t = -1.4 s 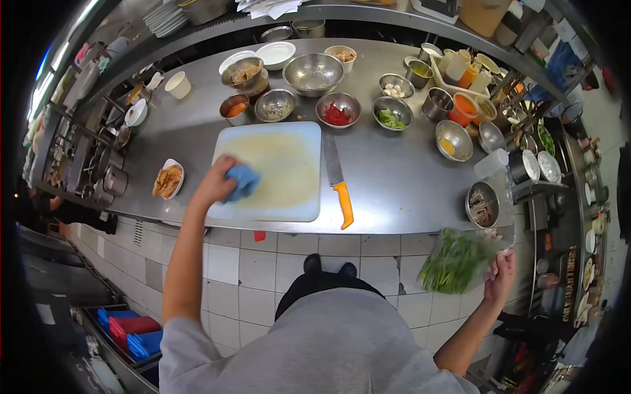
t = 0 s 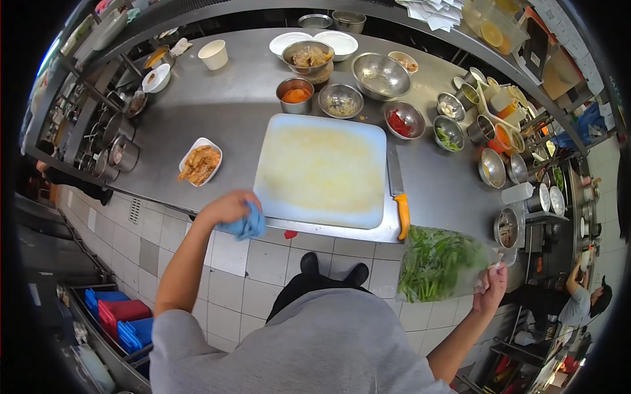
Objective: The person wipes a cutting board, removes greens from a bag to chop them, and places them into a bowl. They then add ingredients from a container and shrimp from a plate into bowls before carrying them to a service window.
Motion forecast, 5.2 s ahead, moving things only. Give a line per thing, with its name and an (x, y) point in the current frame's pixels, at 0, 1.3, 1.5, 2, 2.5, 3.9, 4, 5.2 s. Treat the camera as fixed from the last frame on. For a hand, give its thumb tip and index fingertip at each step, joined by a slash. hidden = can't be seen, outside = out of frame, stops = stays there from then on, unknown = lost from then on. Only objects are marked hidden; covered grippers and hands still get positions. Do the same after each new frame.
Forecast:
blue wiping cloth: (245, 224) (245, 159) stops
clear plastic bag: (446, 264) (355, 189) (355, 188) (337, 182) (351, 199) (438, 273) (451, 279) (495, 271)
bunch of leafy greens: (439, 264) (357, 195) (353, 196) (352, 188) (358, 202) (492, 296) (506, 303) (545, 275)
left hand: (246, 215)/(258, 212) (342, 229)/(346, 224) (341, 236)/(344, 233) (334, 206)/(334, 210) (324, 194)/(334, 184) (511, 237)/(508, 247) (518, 241)/(516, 250) (544, 229)/(542, 237)
right hand: (493, 268)/(495, 270) (368, 252)/(362, 244) (360, 244)/(351, 230) (328, 201)/(324, 180) (348, 209)/(355, 178) (495, 302)/(508, 261) (522, 321)/(524, 282) (538, 272)/(547, 267)

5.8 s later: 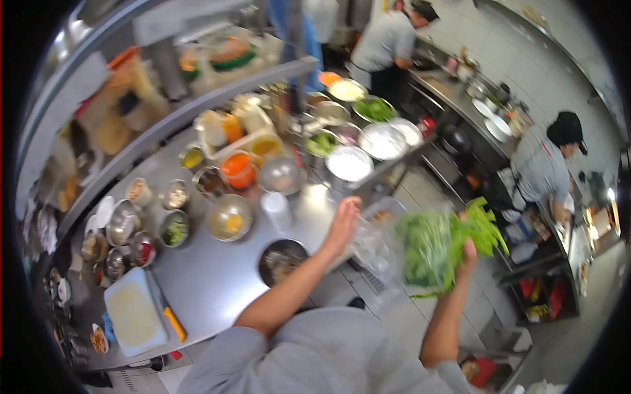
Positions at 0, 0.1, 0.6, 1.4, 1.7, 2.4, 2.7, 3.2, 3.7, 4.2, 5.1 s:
clear plastic bag: (406, 248) (412, 232) (384, 233) (391, 226) (391, 226) (391, 226) (391, 226) hidden hidden hidden hidden
bunch of leafy greens: (446, 246) (455, 218) (471, 181) (339, 303) (208, 369) (122, 337) (122, 325) stops
large steel mixing bowl: outside outside outside outside outside outside outside outside outside (93, 109) (171, 292)
left hand: (353, 208)/(358, 203) (400, 254)/(390, 210) (384, 241)/(385, 228) (349, 319)/(312, 274) (218, 379)/(175, 355) (127, 341)/(110, 321) (134, 327)/(113, 306) (133, 325)/(113, 306) (132, 324)/(111, 305) (130, 323)/(112, 306) (131, 329)/(113, 307)
right hand: (466, 242)/(462, 218) (478, 206)/(469, 190) (498, 170)/(485, 161) (342, 292)/(329, 272) (201, 356)/(196, 339) (123, 329)/(130, 328) (124, 315)/(125, 307) unknown

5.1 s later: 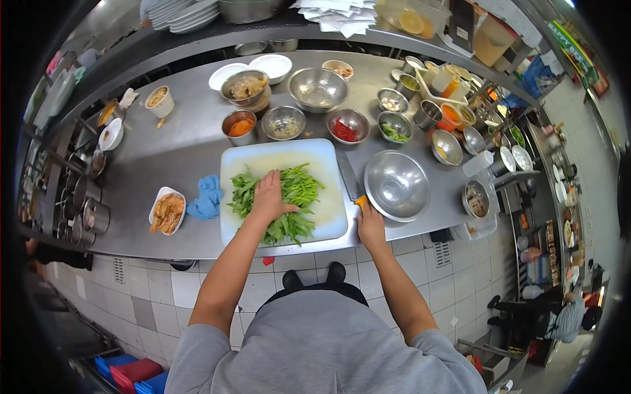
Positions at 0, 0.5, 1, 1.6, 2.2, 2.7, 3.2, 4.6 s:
orange-handled knife: (358, 195) (351, 227) (327, 212) (313, 197) (319, 216) (297, 206) (302, 195) (284, 204)
left hand: (295, 209)/(277, 171) (296, 209)/(277, 178) (297, 206)/(277, 183) (302, 207)/(277, 173) (302, 223)/(267, 186) (292, 219)/(264, 184) (288, 209)/(259, 172) (274, 223)/(251, 193)
right hand: (358, 216)/(367, 200) (359, 257)/(363, 245) (341, 238)/(348, 228) (322, 214)/(327, 204) (340, 242)/(345, 231) (312, 225)/(317, 216) (312, 213)/(318, 201) (294, 220)/(299, 211)

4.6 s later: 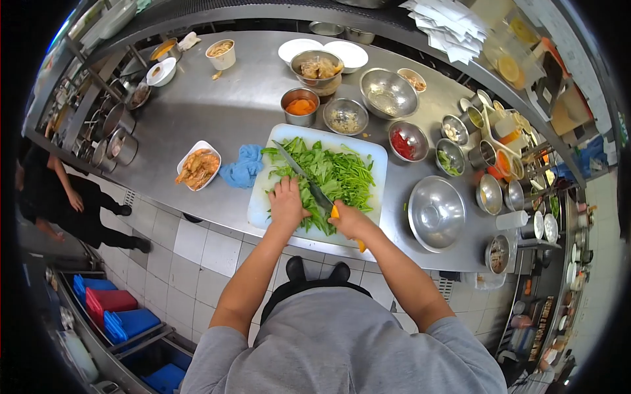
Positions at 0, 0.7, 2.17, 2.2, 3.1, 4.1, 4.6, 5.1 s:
bunch of leafy greens: (320, 183) (323, 180) (348, 182) (348, 182) (328, 182) (437, 211) (428, 212) (440, 216)
orange-handled knife: (323, 200) (393, 241) (391, 216) stops
left hand: (307, 214)/(293, 178) (283, 193)/(286, 177) (433, 231)/(451, 199) (431, 232)/(449, 199) (322, 170)/(323, 158) (444, 204)/(443, 193) (445, 234)/(449, 210) (453, 227)/(453, 205)
right hand: (330, 221)/(337, 212) (385, 263)/(394, 256) (467, 244)/(484, 232) (467, 244)/(484, 231) (329, 206)/(338, 165) (449, 228)/(458, 201) (442, 237)/(450, 209) (466, 223)/(466, 208)

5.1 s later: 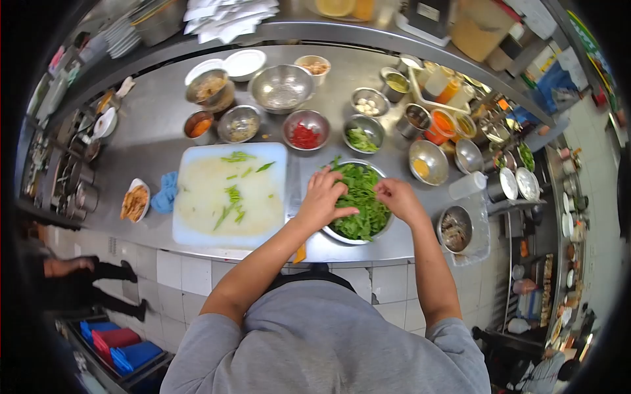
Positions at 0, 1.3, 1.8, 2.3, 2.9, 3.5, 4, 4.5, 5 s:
bunch of leafy greens: (356, 201) (361, 202) (361, 202) (361, 202) (351, 201) (358, 200) (370, 209) (444, 211) (458, 203)
large steel mixing bowl: (356, 201) (356, 201) (356, 201) (356, 201) (353, 202) (360, 201) (372, 211) (445, 211) (458, 204)
handful of browned garlic cloves: hidden hidden hidden hidden hidden hidden hidden (500, 114) (486, 114)
left hand: (353, 213)/(347, 187) (275, 184)/(275, 170) (336, 175)/(344, 163) (362, 179)/(364, 173) (324, 222)/(315, 217) (352, 232)/(349, 228) (358, 243)/(360, 238) (436, 249)/(436, 243) (453, 245)/(450, 239)
right hand: (377, 204)/(376, 186) (286, 178)/(285, 170) (352, 181)/(346, 170) (407, 176)/(406, 172) (431, 208)/(429, 193) (470, 210)/(465, 204) (530, 165)/(527, 164) (503, 116)/(501, 113) (485, 116)/(484, 115)

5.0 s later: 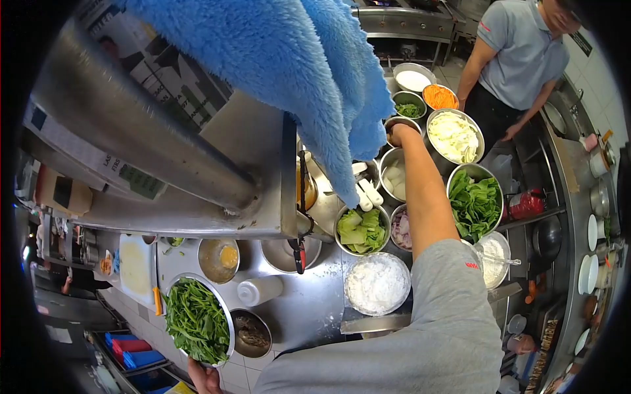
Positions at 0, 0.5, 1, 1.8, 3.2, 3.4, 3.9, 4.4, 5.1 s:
bunch of leafy greens: (197, 321) (198, 327) (195, 336) (160, 366) (115, 353) (111, 348) (105, 337) (93, 312) (95, 294)
large steel mixing bowl: (199, 321) (200, 327) (195, 336) (159, 366) (115, 352) (111, 348) (105, 337) (93, 311) (94, 293)
handful of browned garlic cloves: (396, 134) (405, 134) (232, 332) (151, 372) (112, 357) (108, 352) (101, 340) (90, 313) (89, 294)
left hand: (191, 352)/(196, 346) (192, 352)/(197, 348) (189, 369)/(187, 361) (163, 391)/(160, 386) (116, 364)/(116, 363) (112, 359)/(112, 358) (105, 346)/(105, 346) (91, 321)/(91, 320) (88, 300)/(89, 299)
right hand: (390, 141)/(392, 138) (402, 119)/(401, 116) (236, 342)/(232, 336) (130, 359)/(126, 357) (110, 326)/(110, 323) (112, 328)/(114, 325) (104, 311)/(106, 309) (77, 261)/(78, 259) (84, 231)/(85, 230)

